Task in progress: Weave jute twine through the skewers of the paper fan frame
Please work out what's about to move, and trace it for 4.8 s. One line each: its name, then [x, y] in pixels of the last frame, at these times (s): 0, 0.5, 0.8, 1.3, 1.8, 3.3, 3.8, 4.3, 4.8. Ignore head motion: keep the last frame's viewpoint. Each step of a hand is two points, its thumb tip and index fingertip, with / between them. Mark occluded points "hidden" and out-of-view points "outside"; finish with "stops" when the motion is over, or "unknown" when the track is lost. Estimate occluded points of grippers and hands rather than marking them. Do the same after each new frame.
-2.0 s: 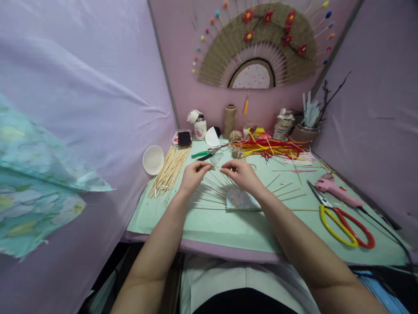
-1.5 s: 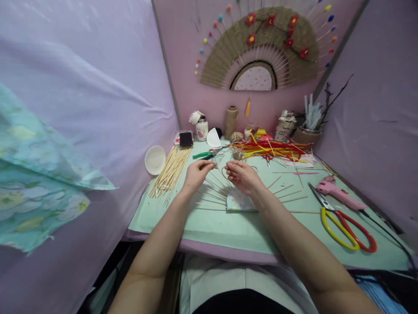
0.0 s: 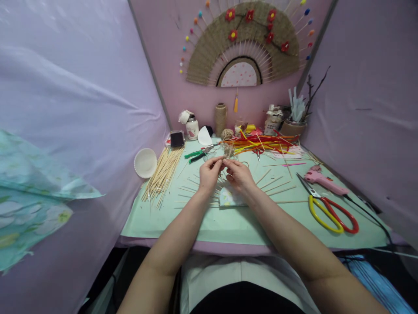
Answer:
bundle of jute twine: [223, 164] [223, 164] [223, 165] [224, 165] [220, 166] [222, 167] [222, 168] [223, 163] [225, 141]
left hand: [222, 160]/[224, 157] [223, 160]/[225, 157] [224, 160]/[225, 157] [224, 160]/[225, 158] [221, 160]/[220, 156] [223, 161]/[220, 158] [224, 160]/[222, 158] [224, 156]/[221, 154] [226, 139]/[223, 138]
right hand: [223, 160]/[224, 161] [223, 160]/[224, 163] [223, 160]/[225, 164] [225, 160]/[226, 163] [220, 168]/[221, 171] [223, 160]/[226, 164] [223, 161]/[226, 164] [224, 155]/[225, 154] [227, 136]/[227, 135]

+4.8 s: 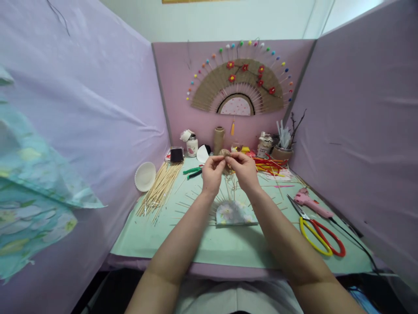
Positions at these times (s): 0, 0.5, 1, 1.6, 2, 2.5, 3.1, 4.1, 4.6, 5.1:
bundle of jute twine: [225, 161] [224, 169] [222, 169] [224, 171] [224, 171] [225, 172] [224, 174] [224, 176] stops
left hand: [226, 159]/[223, 158] [223, 168]/[221, 167] [222, 170]/[219, 170] [224, 172]/[221, 171] [224, 172]/[222, 169] [223, 173]/[223, 172] [222, 172]/[222, 171] [224, 174]/[226, 170] [222, 170]/[221, 172] [223, 171]/[219, 173]
right hand: [227, 157]/[227, 156] [226, 166]/[226, 164] [224, 169]/[224, 172] [225, 169]/[227, 170] [225, 170]/[225, 169] [226, 170]/[226, 171] [224, 170]/[223, 169] stops

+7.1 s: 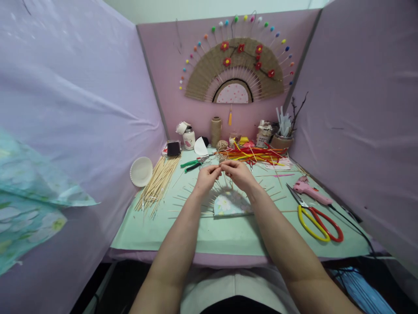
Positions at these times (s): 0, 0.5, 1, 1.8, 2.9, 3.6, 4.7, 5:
bundle of jute twine: [220, 170] [211, 171] [219, 171] [223, 170] [195, 168] [199, 169] [221, 174] [221, 174]
left hand: [223, 168]/[222, 173] [210, 159]/[210, 162] [224, 166]/[222, 173] [226, 167]/[226, 173] [187, 159]/[188, 159] [195, 158]/[197, 160] [226, 172]/[224, 177] [224, 169]/[223, 175]

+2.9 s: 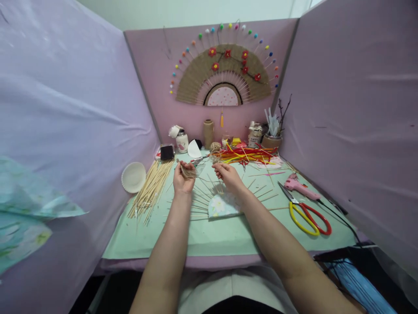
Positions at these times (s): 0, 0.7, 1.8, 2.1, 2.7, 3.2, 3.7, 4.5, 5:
bundle of jute twine: [188, 172] [192, 172] [213, 176] [213, 176] [218, 170] [214, 174] stops
left hand: [180, 163]/[181, 163] [188, 161]/[189, 163] [218, 174]/[216, 179] [216, 171]/[216, 177] [218, 173]/[220, 179] stops
right hand: [215, 164]/[213, 167] [214, 165]/[212, 169] [213, 169]/[216, 174] [214, 166]/[215, 170] [222, 156]/[218, 163] [233, 147]/[236, 153] [210, 155]/[208, 154] [228, 146]/[228, 148] [205, 146]/[204, 148]

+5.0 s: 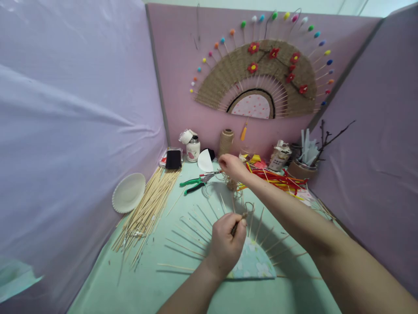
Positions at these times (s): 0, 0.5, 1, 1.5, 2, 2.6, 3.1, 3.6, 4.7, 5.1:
bundle of jute twine: [241, 219] [241, 218] [232, 208] [217, 203] [223, 210] [219, 209] [225, 213] [224, 214] [233, 223] [222, 212]
short thin wire tie: hidden [217, 172] [274, 126] [233, 204] [227, 210] [227, 212] [227, 214] [226, 214] [237, 216] [229, 215]
left hand: [243, 220]/[245, 230] [241, 220]/[244, 229] [232, 210]/[235, 217] [219, 204]/[220, 209] [226, 211]/[225, 216] [221, 208]/[224, 210] [227, 213]/[228, 214] [226, 214]/[225, 219] [234, 224]/[233, 229] [222, 209]/[225, 212]
right hand: [223, 164]/[220, 164] [215, 170]/[216, 169] [275, 129]/[269, 131] [237, 205]/[234, 206] [231, 212]/[229, 213] [231, 214]/[229, 215] [230, 215]/[228, 218] [231, 215]/[229, 215] [240, 212]/[239, 212] [235, 215]/[234, 218]

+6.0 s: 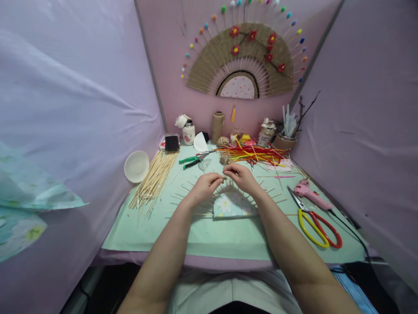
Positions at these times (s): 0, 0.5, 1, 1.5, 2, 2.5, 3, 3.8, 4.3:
bundle of jute twine: [224, 178] [215, 173] [217, 173] [222, 180] [215, 173] [223, 180] [218, 171] [224, 176] [217, 169]
short thin wire tie: [225, 175] [216, 175] [219, 171] [221, 176] [216, 175] [223, 178] [218, 171] [224, 174] [218, 170]
left hand: [222, 180]/[225, 184] [213, 173]/[216, 176] [219, 173]/[219, 179] [227, 179]/[225, 184] [212, 173]/[215, 176] [224, 182]/[226, 185] [215, 171]/[219, 172] [221, 178]/[226, 179] [216, 169]/[218, 169]
right hand: [224, 172]/[224, 175] [218, 176]/[219, 180] [222, 171]/[221, 173] [220, 175]/[220, 178] [217, 178]/[217, 182] [224, 176]/[225, 178] [219, 171]/[221, 176] [224, 172]/[225, 174] [220, 171]/[221, 175]

